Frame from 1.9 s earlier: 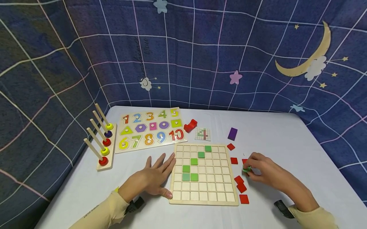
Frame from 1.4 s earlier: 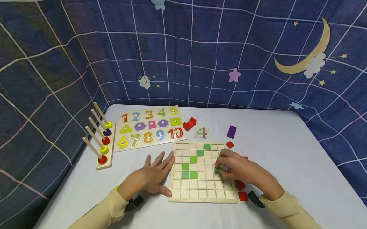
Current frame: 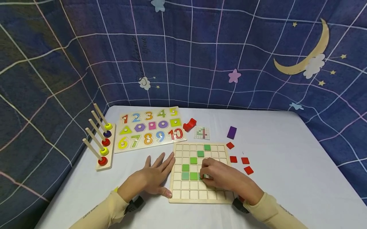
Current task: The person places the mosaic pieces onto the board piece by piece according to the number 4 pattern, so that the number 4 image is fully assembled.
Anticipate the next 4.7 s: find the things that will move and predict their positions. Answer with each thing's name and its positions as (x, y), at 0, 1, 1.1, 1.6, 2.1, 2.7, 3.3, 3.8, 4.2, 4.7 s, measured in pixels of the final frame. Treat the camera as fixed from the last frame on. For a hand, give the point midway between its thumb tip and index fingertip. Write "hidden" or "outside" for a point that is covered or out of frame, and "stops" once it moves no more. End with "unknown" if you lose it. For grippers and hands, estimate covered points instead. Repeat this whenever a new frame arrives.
red square tile: (230, 146) (230, 146) (230, 147) (232, 145) (220, 148) (208, 154) stops
right hand: (200, 179) (223, 151) (223, 150) (225, 147) (214, 151) (203, 156) (203, 156) (207, 159) (219, 160) (230, 163)

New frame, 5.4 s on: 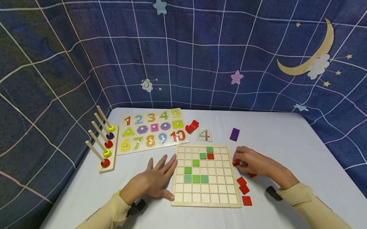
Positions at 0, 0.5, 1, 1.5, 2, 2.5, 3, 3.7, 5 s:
red square tile: (237, 162) (231, 163) (217, 162) (211, 163) stops
red square tile: (249, 161) (249, 161) (249, 161) (249, 161) (249, 161) hidden hidden (249, 163) (232, 164)
right hand: (232, 166) (227, 167) (213, 166) (207, 166) (207, 165) (208, 165) (220, 165) (241, 167) (227, 166)

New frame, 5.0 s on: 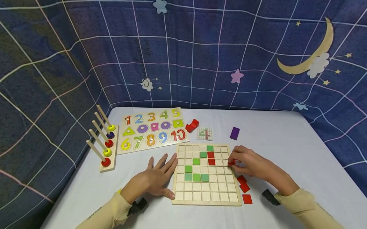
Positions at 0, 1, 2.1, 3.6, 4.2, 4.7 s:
red square tile: (232, 163) (212, 169) stops
red square tile: (244, 188) (244, 188) (244, 188) (243, 187) (236, 180) (220, 178)
right hand: (227, 165) (209, 171) (216, 173) (238, 188) (232, 181) (217, 178)

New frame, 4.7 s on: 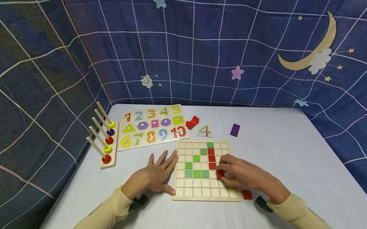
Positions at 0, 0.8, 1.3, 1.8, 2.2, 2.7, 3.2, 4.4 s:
red square tile: (220, 174) (212, 174) stops
red square tile: (242, 176) (242, 176) (242, 176) (242, 176) (242, 176) (242, 177) (239, 177) (214, 183)
right hand: (217, 174) (210, 175) (214, 175) (221, 173) (233, 177) (241, 180) (239, 181) (212, 186)

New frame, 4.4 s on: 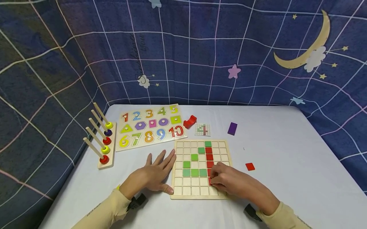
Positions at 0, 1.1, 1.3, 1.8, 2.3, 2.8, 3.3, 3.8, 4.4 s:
red square tile: (244, 193) (244, 193) (244, 193) (245, 192) (246, 190) (233, 186) (216, 189) (212, 190) (212, 191)
right hand: (210, 184) (220, 185) (226, 186) (238, 196) (239, 193) (229, 189) (214, 191) (211, 194) (211, 193)

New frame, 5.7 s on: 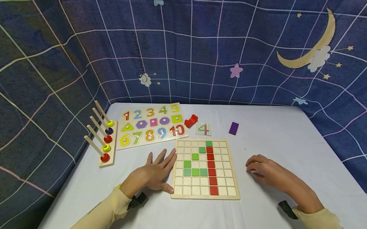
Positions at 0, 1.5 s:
right hand: (246, 172) (219, 173)

